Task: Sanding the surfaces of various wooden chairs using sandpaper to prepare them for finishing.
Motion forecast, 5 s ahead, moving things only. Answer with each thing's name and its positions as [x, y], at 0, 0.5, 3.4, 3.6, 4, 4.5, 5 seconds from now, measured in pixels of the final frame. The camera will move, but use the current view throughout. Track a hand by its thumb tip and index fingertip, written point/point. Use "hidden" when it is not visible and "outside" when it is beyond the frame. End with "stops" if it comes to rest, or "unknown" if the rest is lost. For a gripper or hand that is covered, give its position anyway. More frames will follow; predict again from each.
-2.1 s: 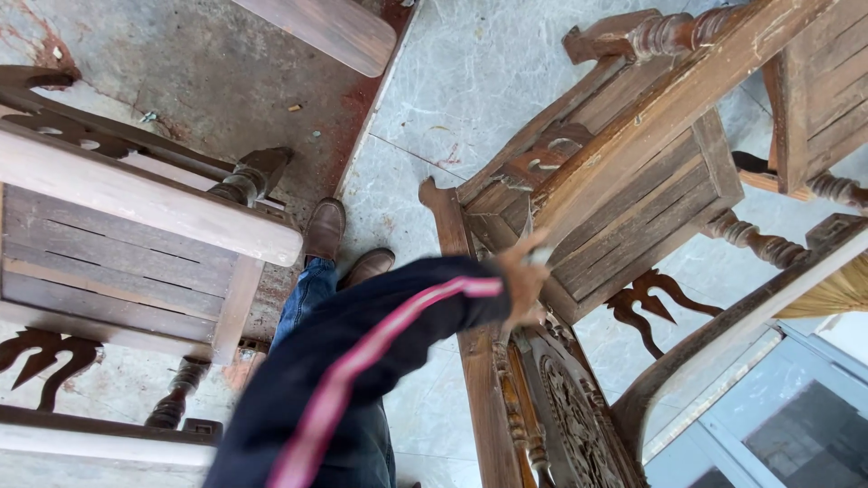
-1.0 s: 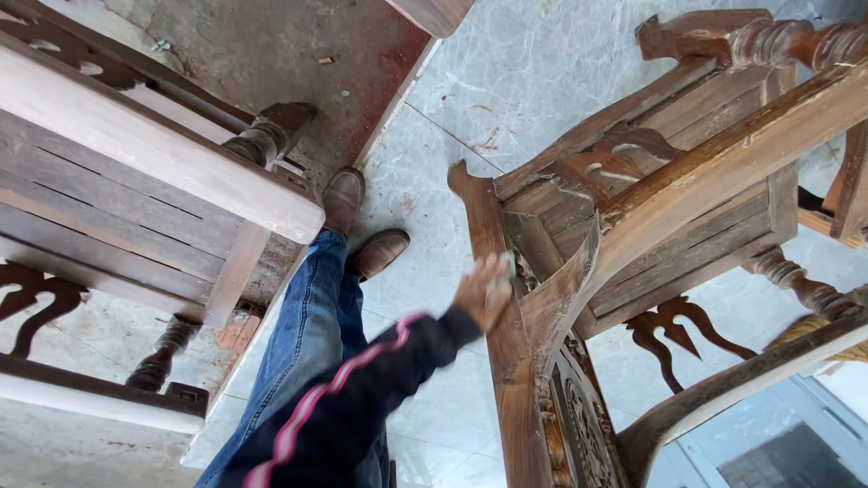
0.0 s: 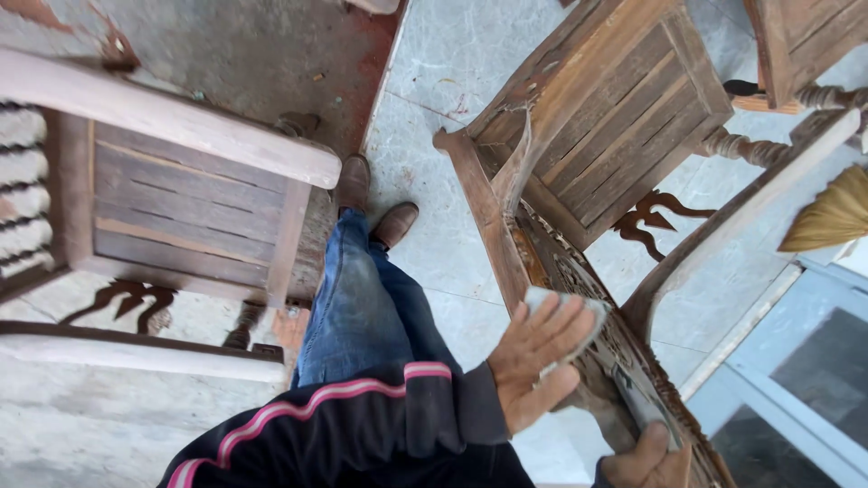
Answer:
folded blue-backed sandpaper sheet: [567, 321] [580, 361] [505, 141] [495, 175] [501, 160] [487, 286] [599, 426]
worn gray-white sandpaper sheet: [644, 407] [626, 405] hidden hidden hidden [663, 360] [706, 414]
left hand: [568, 375]/[580, 312] [577, 425]/[600, 346] [524, 143]/[506, 129] [520, 216]/[516, 191] [524, 207]/[514, 183] [456, 241]/[497, 234] [575, 403]/[597, 370]

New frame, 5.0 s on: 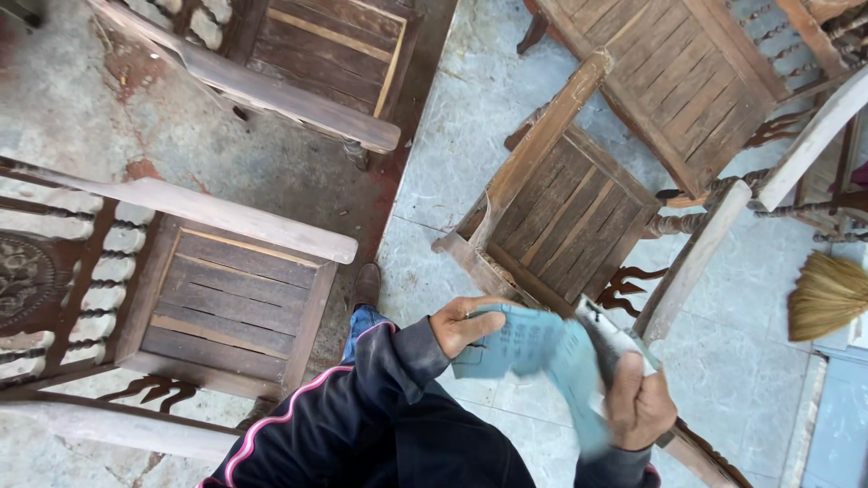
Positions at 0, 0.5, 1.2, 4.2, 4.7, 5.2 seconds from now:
folded blue-backed sandpaper sheet: [526, 347] [507, 386] [535, 381] [467, 253] [481, 247] [483, 236]
worn gray-white sandpaper sheet: [614, 344] [621, 378] [582, 344] hidden hidden [577, 330]
left hand: [499, 319]/[523, 313] [483, 340]/[511, 335] [542, 411]/[556, 350] [476, 257]/[466, 250] [491, 260]/[484, 247] [492, 245]/[496, 226]
right hand: [616, 368]/[604, 348] [659, 399]/[646, 371] [593, 368]/[594, 348] unknown

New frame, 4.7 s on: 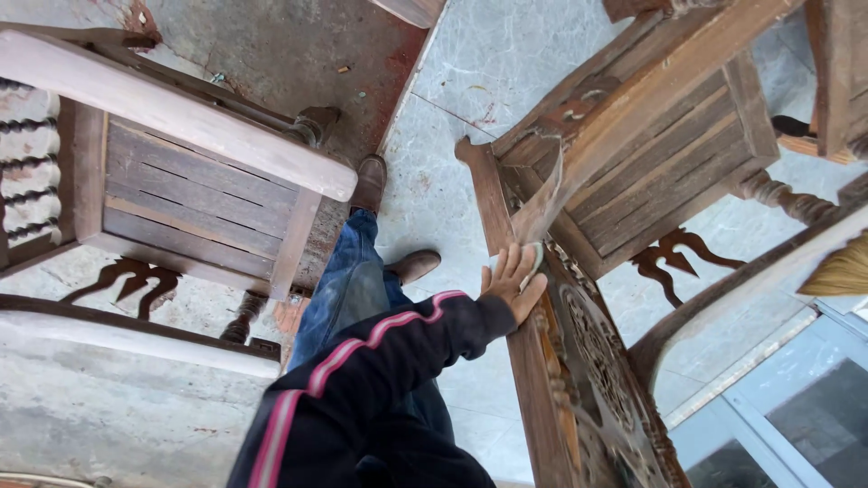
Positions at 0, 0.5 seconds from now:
folded blue-backed sandpaper sheet: [530, 258] [556, 327]
left hand: [542, 291]/[533, 252] [572, 367]/[579, 301]

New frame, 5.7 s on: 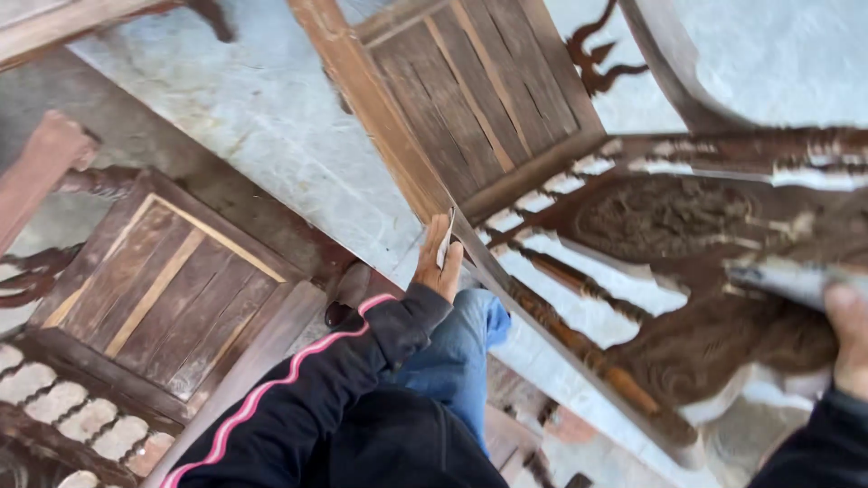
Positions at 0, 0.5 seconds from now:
folded blue-backed sandpaper sheet: [446, 240] [646, 357]
left hand: [460, 247]/[448, 222] [637, 368]/[654, 322]

